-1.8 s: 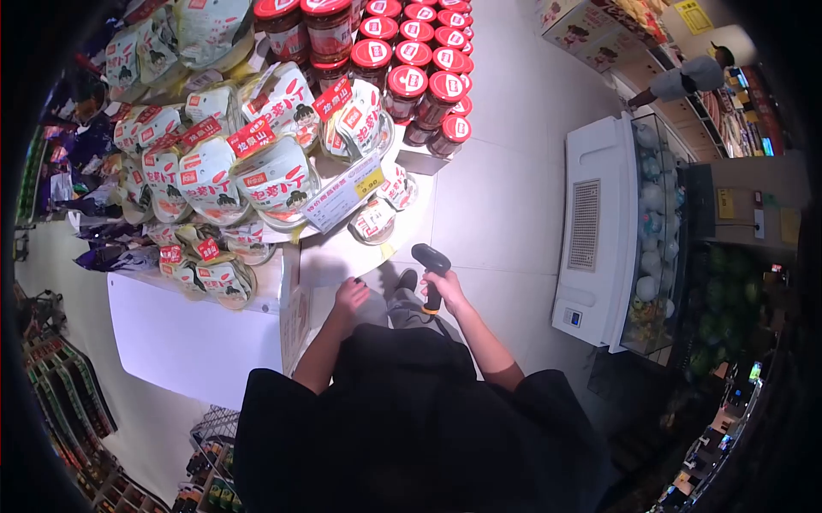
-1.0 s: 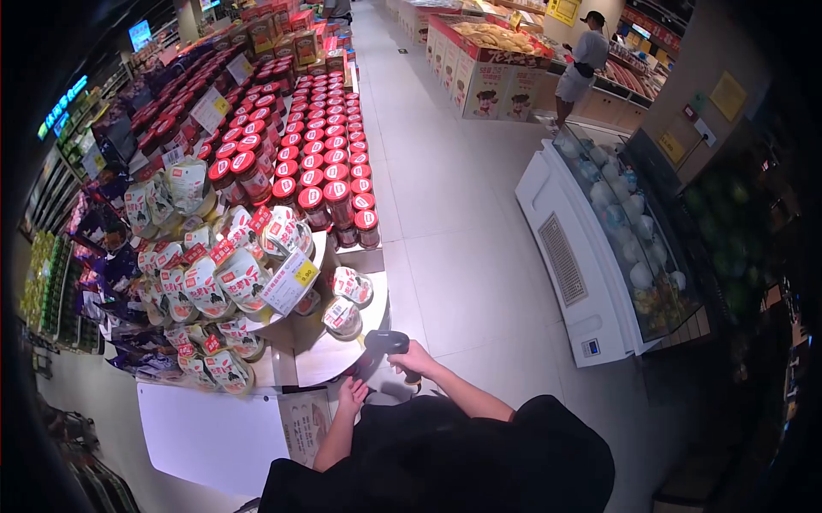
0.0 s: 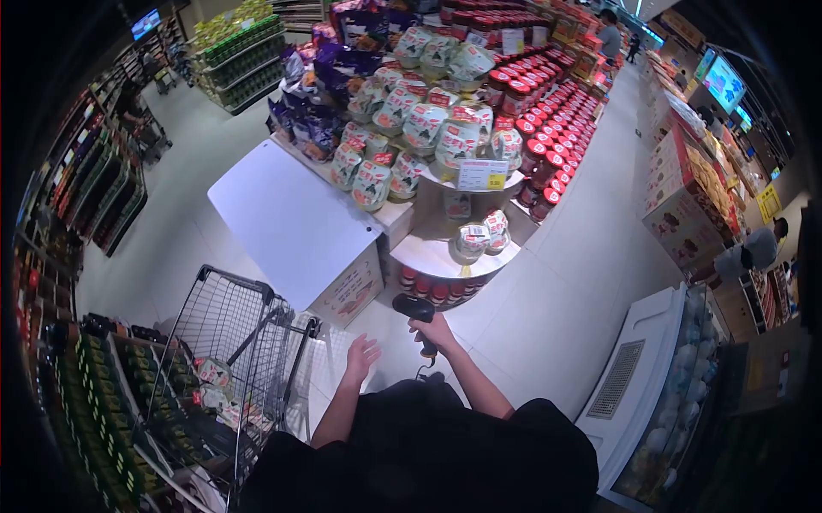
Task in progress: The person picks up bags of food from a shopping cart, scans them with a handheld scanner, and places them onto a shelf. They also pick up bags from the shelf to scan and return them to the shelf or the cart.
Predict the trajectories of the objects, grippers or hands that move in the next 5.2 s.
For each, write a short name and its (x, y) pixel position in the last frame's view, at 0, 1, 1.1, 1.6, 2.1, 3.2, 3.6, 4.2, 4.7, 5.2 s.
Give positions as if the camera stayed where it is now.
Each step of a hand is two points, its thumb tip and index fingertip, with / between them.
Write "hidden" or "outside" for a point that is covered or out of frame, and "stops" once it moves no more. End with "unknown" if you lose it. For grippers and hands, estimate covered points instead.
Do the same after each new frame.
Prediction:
black and orange handheld barcode scanner: (417, 314) (238, 337) (232, 333) (215, 311) (221, 333) (213, 326) (180, 292) (172, 284) (182, 309) (234, 317)
pouch of pickled radish: hidden (210, 370) (210, 370) (210, 370) (208, 369) (237, 375) (219, 350) (208, 332) (215, 347) (243, 331)
left hand: (363, 342)/(365, 334) (222, 367)/(226, 362) (217, 364)/(221, 359) (182, 339)/(190, 329) (201, 359)/(204, 368) (213, 373)/(217, 371) (183, 347)/(195, 332) (162, 327)/(186, 307) (171, 349)/(191, 326) (204, 324)/(225, 307)
right hand: (411, 324)/(413, 322) (234, 344)/(238, 344) (228, 339)/(232, 339) (212, 317)/(216, 318) (218, 337)/(223, 338) (211, 332)/(214, 332) (178, 298)/(180, 300) (171, 297)/(173, 289) (181, 325)/(185, 320) (218, 340)/(230, 325)

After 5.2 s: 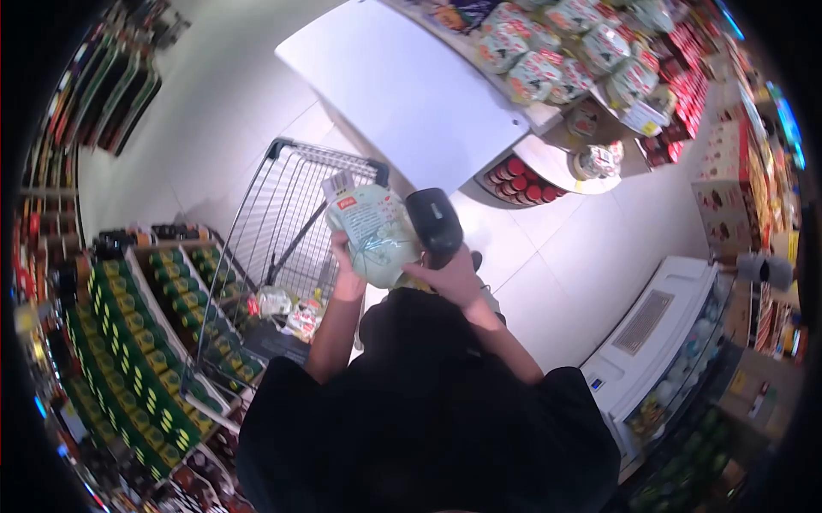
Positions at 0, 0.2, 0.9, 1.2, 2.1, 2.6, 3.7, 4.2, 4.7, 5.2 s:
black and orange handheld barcode scanner: (435, 231) (502, 229) (606, 244) (599, 235) (608, 214) (615, 227) (628, 208) (620, 207) (616, 211) (616, 213)
pouch of pickled radish: (372, 232) (442, 224) (588, 242) (583, 223) (585, 140) hidden (566, 136) (562, 135) (573, 140) (570, 150)
left hand: (342, 233)/(365, 203) (409, 215)/(432, 190) (574, 223)/(571, 215) (573, 205)/(565, 198) (584, 144)/(567, 124) (600, 134)/(589, 122) (561, 138)/(555, 135) (560, 133)/(551, 135) (565, 147)/(562, 137) (562, 160)/(553, 148)
right hand: (407, 267)/(419, 241) (479, 258)/(487, 230) (605, 245)/(594, 243) (604, 228)/(589, 226) (611, 204)/(602, 210) (618, 217)/(609, 223) (626, 203)/(620, 208) (617, 202)/(613, 207) (614, 205)/(609, 209) (614, 207)/(608, 213)

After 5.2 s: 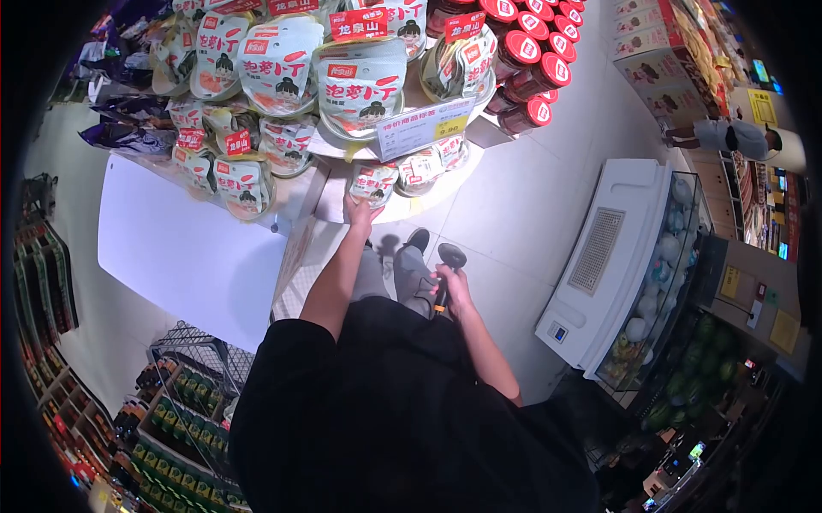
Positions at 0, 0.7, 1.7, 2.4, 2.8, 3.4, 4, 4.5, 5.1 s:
black and orange handheld barcode scanner: (450, 265) (443, 260) (470, 257) (493, 264) (503, 264) (547, 279) (541, 289) (527, 289) (523, 283)
pouch of pickled radish: (372, 185) (357, 168) hidden hidden hidden (362, 158) stops
left hand: (369, 201)/(356, 187) (357, 173)/(347, 164) (420, 148)/(407, 140) (424, 146)/(416, 140) (423, 142)/(419, 141) (354, 191)/(358, 193) (352, 175)/(363, 174) stops
right hand: (439, 265)/(440, 266) (433, 256)/(433, 256) (463, 254)/(462, 257) (489, 263)/(484, 263) (500, 264)/(495, 263) (550, 287)/(543, 273) (541, 299)/(537, 287) (529, 296)/(524, 285) (526, 290)/(520, 281)

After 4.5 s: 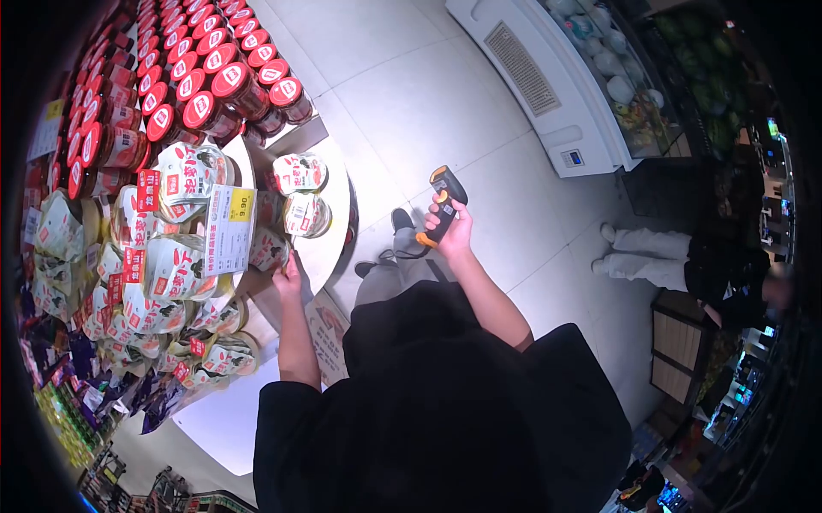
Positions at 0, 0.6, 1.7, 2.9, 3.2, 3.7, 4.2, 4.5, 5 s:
black and orange handheld barcode scanner: (446, 198) (439, 196) (319, 213) (406, 222) (408, 226) (406, 232) (381, 263) (371, 316) (376, 430)
left hand: (278, 262)/(284, 251) (280, 261)/(286, 250) (277, 267)/(286, 259) (275, 254)/(278, 246) (273, 254)/(275, 245) (300, 278)/(299, 271) (369, 356)/(362, 351) (402, 379)/(392, 375) (412, 462)/(404, 458)
right hand: (454, 200)/(440, 198) (449, 198)/(435, 198) (317, 219)/(315, 225) (404, 229)/(406, 231) (407, 232)/(409, 233) (406, 240)/(407, 238) (389, 271)/(386, 268) (381, 323)/(376, 320) (387, 432)/(380, 428)

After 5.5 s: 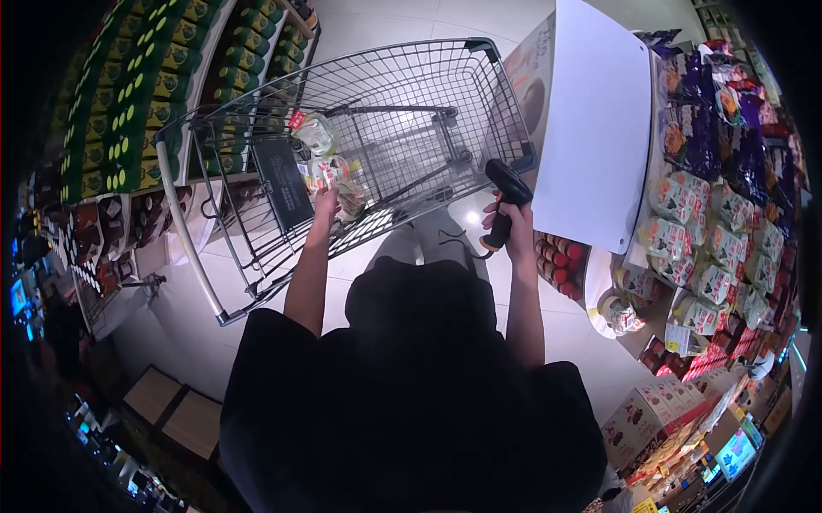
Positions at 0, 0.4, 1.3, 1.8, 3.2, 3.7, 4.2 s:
black and orange handheld barcode scanner: (507, 194) (426, 138) (397, 147) (409, 161) (618, 400) (637, 387) (616, 344)
pouch of pickled radish: (349, 195) (345, 192) (328, 174) (348, 156) hidden (610, 334) (622, 312)
left hand: (339, 187)/(331, 187) (360, 211)/(327, 188) (337, 197)/(316, 169) (312, 168)/(343, 137) unknown
right hand: (504, 204)/(496, 193) (427, 144)/(420, 145) (397, 153)/(391, 151) (388, 169)/(398, 163) (613, 404)/(609, 400) (634, 389)/(630, 385) (618, 338)/(611, 338)

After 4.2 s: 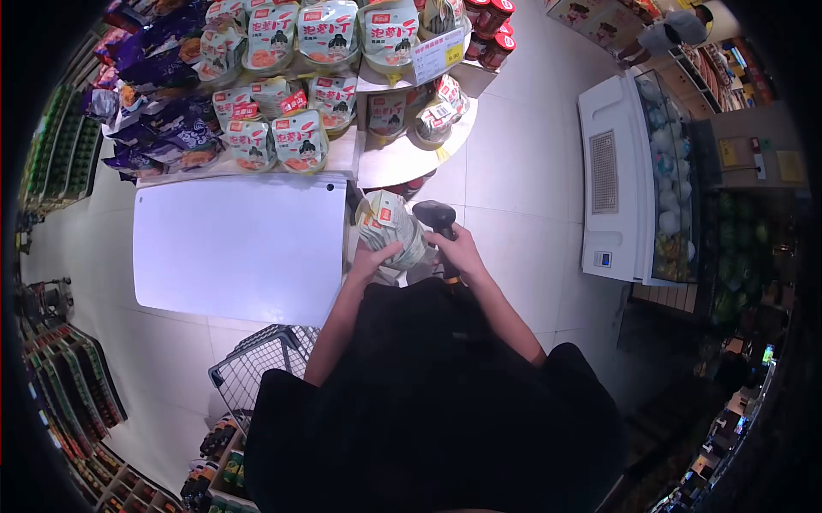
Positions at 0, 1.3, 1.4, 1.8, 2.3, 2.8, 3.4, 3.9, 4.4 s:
black and orange handheld barcode scanner: (438, 226) (473, 158) (474, 161) (468, 160) (468, 158) (474, 155) (445, 163) (343, 232) (318, 311)
pouch of pickled radish: (390, 231) (398, 139) (402, 138) (408, 136) (407, 143) stops
left hand: (399, 246)/(390, 219) (416, 135)/(385, 147) (418, 136)/(388, 145) (426, 138)/(391, 143) (408, 159)/(391, 150) (407, 159)/(392, 151) (388, 220)/(380, 219) (357, 287)/(355, 281) (339, 377)/(334, 370)
right hand: (427, 234)/(431, 234) (470, 170)/(474, 169) (471, 172)/(474, 171) (466, 172)/(469, 172) (466, 169)/(469, 169) (470, 166)/(472, 167) (449, 176)/(444, 175) (355, 243)/(354, 244) (331, 316)/(327, 317)

